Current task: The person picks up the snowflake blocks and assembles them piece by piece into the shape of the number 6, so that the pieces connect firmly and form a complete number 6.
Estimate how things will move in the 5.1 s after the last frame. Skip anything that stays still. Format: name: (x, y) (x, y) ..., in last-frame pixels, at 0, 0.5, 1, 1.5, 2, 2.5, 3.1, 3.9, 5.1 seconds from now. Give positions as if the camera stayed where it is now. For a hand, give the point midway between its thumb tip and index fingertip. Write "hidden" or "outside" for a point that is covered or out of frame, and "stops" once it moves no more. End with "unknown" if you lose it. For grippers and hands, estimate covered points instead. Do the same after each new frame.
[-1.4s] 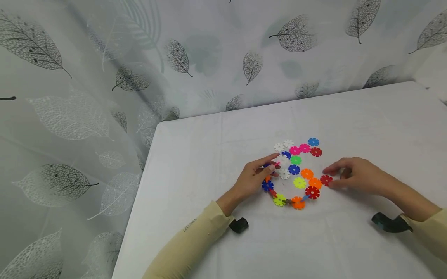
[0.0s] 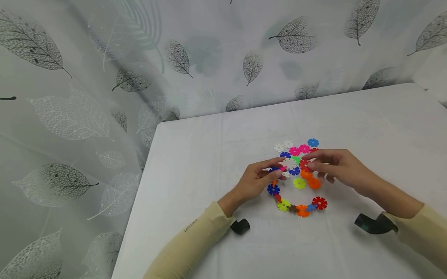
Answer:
red snowflake block: (306, 165) (302, 162) (301, 162) (299, 162) (299, 164) (298, 167) (297, 164) (293, 163) (293, 163)
right hand: (308, 163) (305, 160) (305, 162) (304, 162) (304, 164) (303, 166) (301, 164) (321, 148) (317, 184)

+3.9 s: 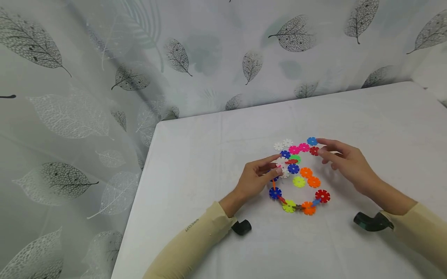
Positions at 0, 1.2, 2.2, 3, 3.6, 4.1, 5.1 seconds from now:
orange snowflake block: (314, 181) (314, 182) (308, 166) (306, 164) (305, 164) (305, 165) (296, 167)
right hand: (320, 146) (316, 183) (313, 165) (311, 163) (311, 165) (310, 166) (303, 165)

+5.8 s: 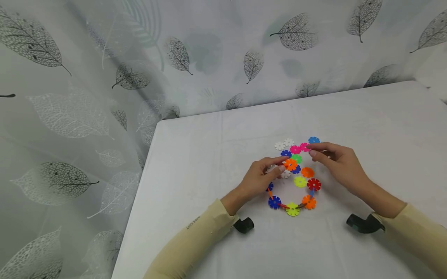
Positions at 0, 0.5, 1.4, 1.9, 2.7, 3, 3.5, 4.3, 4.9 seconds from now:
red snowflake block: (316, 150) (316, 150) (316, 150) (315, 154) (317, 156) (317, 156) (309, 157) (296, 161) (294, 164)
right hand: (311, 151) (331, 131) (321, 151) (320, 155) (320, 157) (320, 157) (313, 158) (298, 159) (298, 162)

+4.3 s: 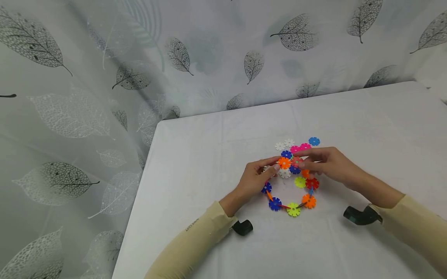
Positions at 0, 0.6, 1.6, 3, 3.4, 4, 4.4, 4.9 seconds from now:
orange snowflake block: (284, 163) (285, 163) (286, 164) (280, 164) (280, 165) (279, 164) (276, 166) (275, 167)
red snowflake block: (297, 161) (294, 164) (294, 163) (291, 164) (290, 165) (289, 165) (286, 166) (286, 166)
right hand: (298, 160) (299, 162) (296, 167) (316, 144) (316, 148) (322, 141) (319, 141) (320, 146)

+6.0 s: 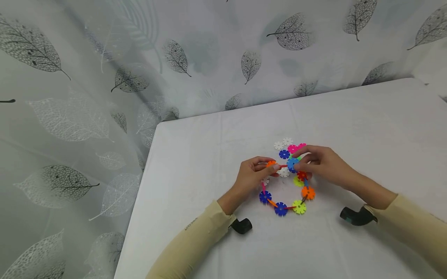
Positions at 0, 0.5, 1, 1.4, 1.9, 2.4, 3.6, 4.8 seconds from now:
multicolored snowflake block chain: (281, 208) (280, 209) (281, 209) (280, 209) (284, 211) (284, 210) (277, 201) (276, 199)
orange snowflake block: (272, 165) (271, 165) (271, 165) (270, 165) (267, 167) (260, 167) (252, 162) (254, 161)
light blue snowflake block: (293, 163) (292, 163) (290, 164) (288, 163) (285, 164) (278, 161) (269, 155) (271, 154)
orange snowflake block: (306, 170) (306, 170) (306, 170) (306, 170) (306, 170) (306, 170) (305, 171) (286, 159)
left hand: (279, 164) (279, 165) (279, 166) (280, 166) (280, 164) (276, 161) (266, 154) (269, 153)
right hand: (296, 163) (295, 162) (293, 163) (292, 166) (291, 159) (307, 140) (308, 172) (289, 156)

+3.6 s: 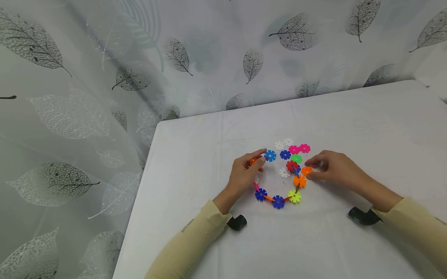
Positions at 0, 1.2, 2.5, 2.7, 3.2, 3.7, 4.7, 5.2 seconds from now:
orange snowflake block: (307, 171) (288, 159) (286, 159) (286, 160) (286, 161) (287, 161) (284, 158) (283, 161)
left hand: (267, 154) (270, 153) (273, 158) (274, 158) (275, 160) (275, 159) (271, 157) (271, 158)
right hand: (309, 173) (291, 157) (290, 157) (290, 157) (288, 158) (289, 159) (300, 168) (298, 171)

